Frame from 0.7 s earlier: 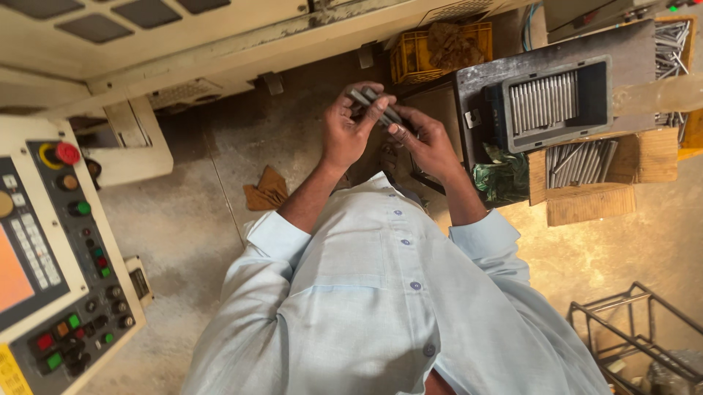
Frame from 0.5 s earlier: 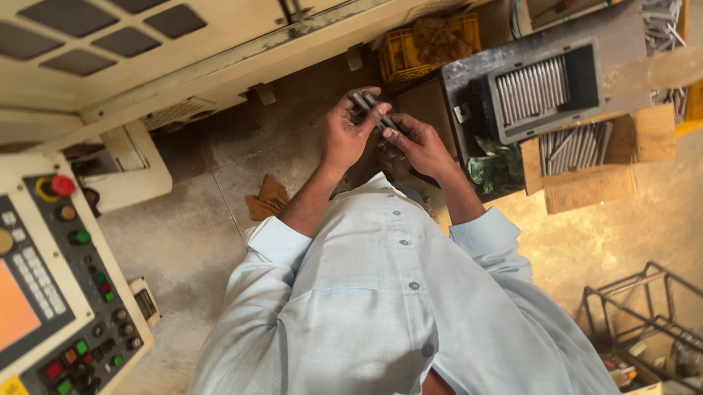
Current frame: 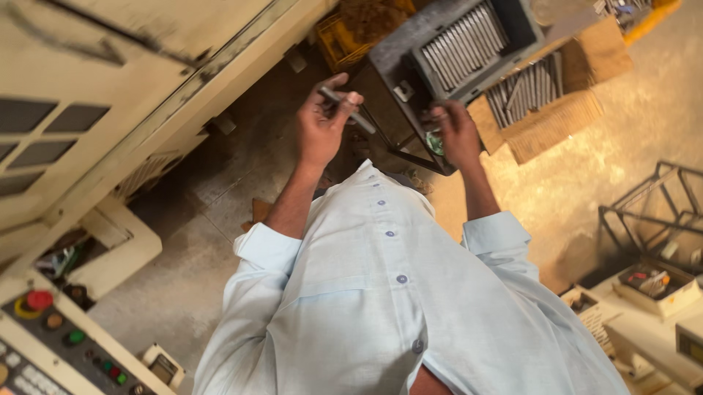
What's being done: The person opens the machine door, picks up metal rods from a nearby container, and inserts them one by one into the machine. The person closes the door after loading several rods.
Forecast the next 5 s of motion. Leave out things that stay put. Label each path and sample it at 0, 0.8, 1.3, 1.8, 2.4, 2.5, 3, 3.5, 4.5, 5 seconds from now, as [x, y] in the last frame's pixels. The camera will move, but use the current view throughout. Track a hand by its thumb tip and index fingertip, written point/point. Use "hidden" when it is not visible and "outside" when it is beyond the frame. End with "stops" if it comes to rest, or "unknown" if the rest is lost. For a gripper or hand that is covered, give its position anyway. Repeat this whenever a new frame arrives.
dark metal rod: [433, 116] [514, 91] [517, 92] [519, 90] [526, 88] [526, 88] hidden hidden hidden hidden
dark metal rod: [347, 110] [403, 79] [454, 82] [455, 80] [442, 86] [432, 88] [343, 122] [237, 185] [245, 132] [251, 125]
cream sliding machine door with windows: [44, 121] [44, 121] [44, 121] [44, 121] [44, 121] [44, 121] [44, 121] [44, 121] [44, 121] [7, 133]
left hand: [352, 98]/[345, 78] [412, 67]/[404, 48] [469, 74]/[465, 55] [468, 72]/[463, 54] [454, 78]/[448, 57] [444, 79]/[437, 60] [347, 113]/[336, 93] [240, 180]/[226, 163] [79, 64]/[52, 49] outside
right hand: [437, 110]/[435, 108] [492, 98]/[502, 99] [494, 106]/[499, 103] [498, 103]/[500, 101] [496, 103]/[496, 97] [488, 97]/[488, 89] [378, 88]/[376, 75] [256, 176]/[240, 165] [244, 144]/[233, 130] [254, 137]/[241, 125]

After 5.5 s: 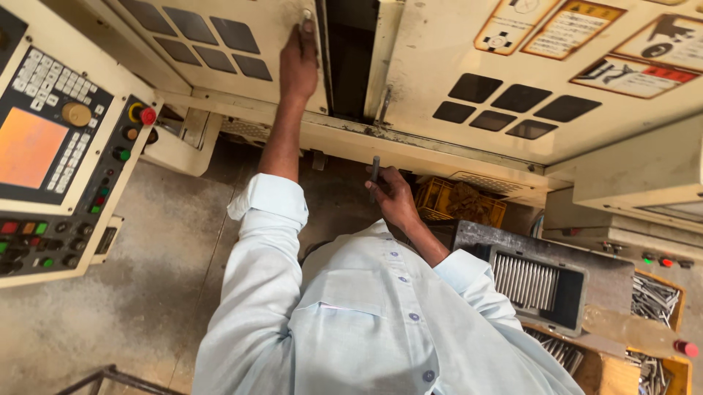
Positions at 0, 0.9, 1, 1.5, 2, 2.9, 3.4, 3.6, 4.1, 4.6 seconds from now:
dark metal rod: [375, 177] [281, 88] [275, 64] hidden hidden [297, 33] outside outside outside outside
cream sliding machine door with windows: [203, 42] [161, 29] [156, 31] [152, 31] stops
shiny machined metal rod: hidden hidden hidden hidden outside [260, 49] [203, 26] [212, 29] [218, 48] [223, 52]
left hand: [311, 17]/[303, 6] [206, 11]/[224, 30] [204, 15]/[215, 26] [199, 19]/[212, 37] [205, 19]/[214, 37] [262, 54]/[263, 40] [209, 20]/[191, 9] [209, 16]/outside [219, 29]/[198, 10] [223, 33]/[203, 12]
right hand: [368, 184]/[369, 171] [281, 75]/[269, 73] [273, 44]/[264, 42] outside outside [297, 44]/[301, 18] outside outside outside outside

